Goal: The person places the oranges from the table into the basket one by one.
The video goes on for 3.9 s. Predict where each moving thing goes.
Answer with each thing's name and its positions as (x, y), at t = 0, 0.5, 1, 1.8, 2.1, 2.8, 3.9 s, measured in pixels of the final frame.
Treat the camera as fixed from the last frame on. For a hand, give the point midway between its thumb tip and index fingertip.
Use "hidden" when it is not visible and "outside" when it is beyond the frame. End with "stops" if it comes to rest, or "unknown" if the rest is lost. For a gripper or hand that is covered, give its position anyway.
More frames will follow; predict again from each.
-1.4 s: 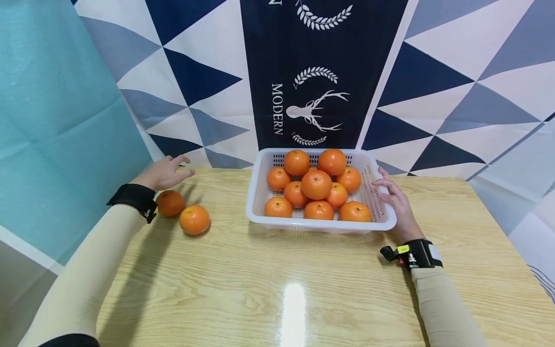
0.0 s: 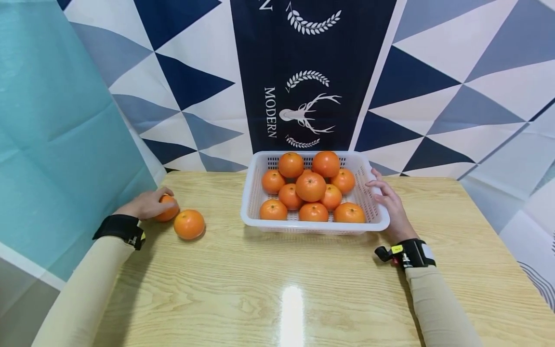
orange: (165, 207) (165, 207) (164, 209) (159, 193) (155, 185) (174, 175) (219, 172)
left hand: (182, 201) (183, 204) (183, 205) (178, 190) (174, 182) (193, 172) (240, 173)

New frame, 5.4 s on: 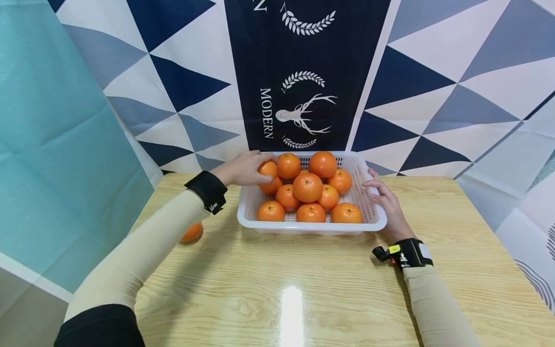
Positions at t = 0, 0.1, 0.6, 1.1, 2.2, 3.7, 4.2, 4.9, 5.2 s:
orange: (265, 173) (266, 174) (269, 179) (269, 185) (270, 187) (265, 187) stops
left hand: (284, 171) (286, 172) (289, 178) (288, 185) (291, 189) (291, 178) (289, 173) (274, 175) (261, 176)

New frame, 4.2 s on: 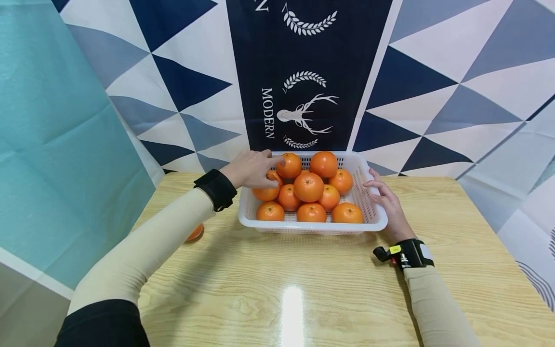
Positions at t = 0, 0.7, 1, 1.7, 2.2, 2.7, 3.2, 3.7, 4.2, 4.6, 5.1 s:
orange: (191, 228) (191, 228) (191, 228) (191, 228) (191, 228) (191, 228) (186, 226) (187, 227) (191, 223) (194, 215) (195, 199)
left hand: (290, 173) (275, 174) (261, 176) (227, 185) (215, 201) (212, 213) (210, 220) (210, 226) (213, 222) (215, 214) (216, 198)

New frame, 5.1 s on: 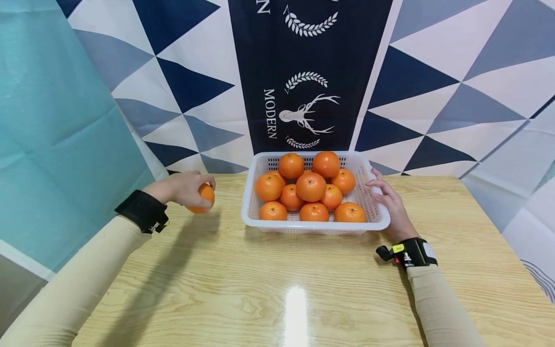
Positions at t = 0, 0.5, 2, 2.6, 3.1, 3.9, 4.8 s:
orange: (199, 198) (208, 190) (271, 185) (288, 193) (288, 201) (294, 207) (293, 207)
left hand: (219, 198) (228, 191) (289, 187) (305, 195) (308, 203) (316, 210) (315, 202)

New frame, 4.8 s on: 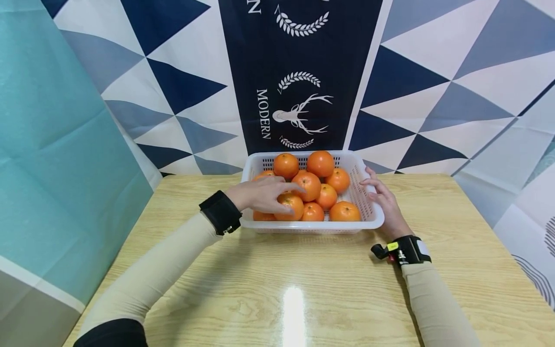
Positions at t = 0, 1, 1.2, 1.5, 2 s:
left hand: (309, 202) (276, 175) (268, 170) (264, 168) unknown

